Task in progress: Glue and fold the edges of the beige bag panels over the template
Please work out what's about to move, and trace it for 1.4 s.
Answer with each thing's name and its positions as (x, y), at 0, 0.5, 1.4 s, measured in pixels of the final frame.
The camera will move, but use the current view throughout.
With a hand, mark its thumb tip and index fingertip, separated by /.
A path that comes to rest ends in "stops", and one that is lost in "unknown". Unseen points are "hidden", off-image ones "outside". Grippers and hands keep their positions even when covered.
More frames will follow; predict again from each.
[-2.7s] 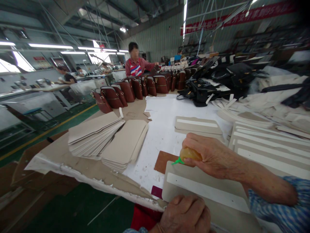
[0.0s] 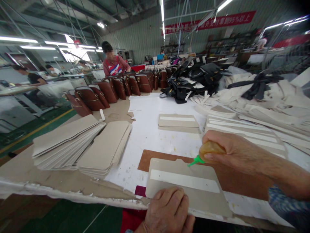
glue bottle with green nozzle: (209, 150) (207, 150) (229, 152)
right hand: (202, 156)/(209, 153) (199, 155)/(206, 152) (220, 154)/(227, 152)

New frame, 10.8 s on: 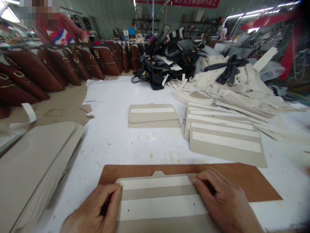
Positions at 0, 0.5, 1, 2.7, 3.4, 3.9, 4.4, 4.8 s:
beige bag panel: (162, 208) (168, 229) (165, 213) (150, 226) (166, 227) (160, 203) (254, 146) (230, 145)
white reinforcement strip: (156, 183) (160, 181) (160, 179) (153, 182) (159, 178) (150, 177) (235, 124) (217, 128)
right hand: (194, 177)/(197, 187) (217, 201)/(208, 189) (194, 210)/(193, 185) (165, 214)/(161, 186) (211, 208)/(202, 183) (194, 197)/(199, 172) unknown

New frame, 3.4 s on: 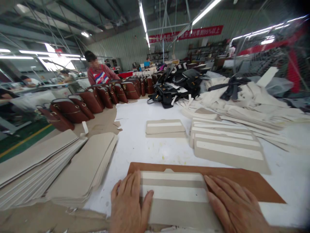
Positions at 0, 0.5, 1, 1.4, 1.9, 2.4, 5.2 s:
beige bag panel: (173, 197) (170, 189) (239, 149) (226, 152) stops
white reinforcement strip: (170, 176) (164, 177) (233, 134) (222, 139) stops
right hand: (210, 198)/(204, 180) (201, 196)/(202, 172) unknown

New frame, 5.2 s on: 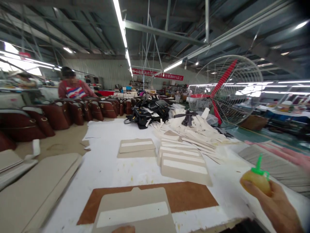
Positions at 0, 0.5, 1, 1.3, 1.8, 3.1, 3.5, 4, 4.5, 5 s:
glue bottle with green nozzle: hidden hidden (169, 197) (158, 188) (135, 188) (122, 187) (120, 186) (126, 184) (117, 185) (129, 182)

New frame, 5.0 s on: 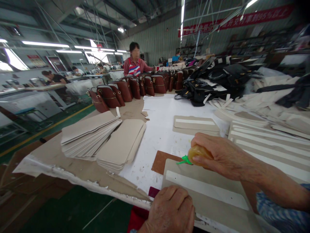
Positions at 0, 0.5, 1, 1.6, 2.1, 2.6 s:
glue bottle with green nozzle: (199, 155) (208, 157) (220, 160) (242, 166) (270, 175) (299, 186)
left hand: (191, 206)/(191, 209) (190, 204)/(191, 207) (191, 205)/(193, 206) (190, 205)/(195, 205) (188, 203)/(194, 201) (188, 203)/(194, 200)
right hand: (191, 155)/(197, 154) (198, 156)/(206, 155) (209, 159)/(218, 159) (229, 164)/(239, 166) (255, 173)/(264, 174) (281, 179)/(288, 182)

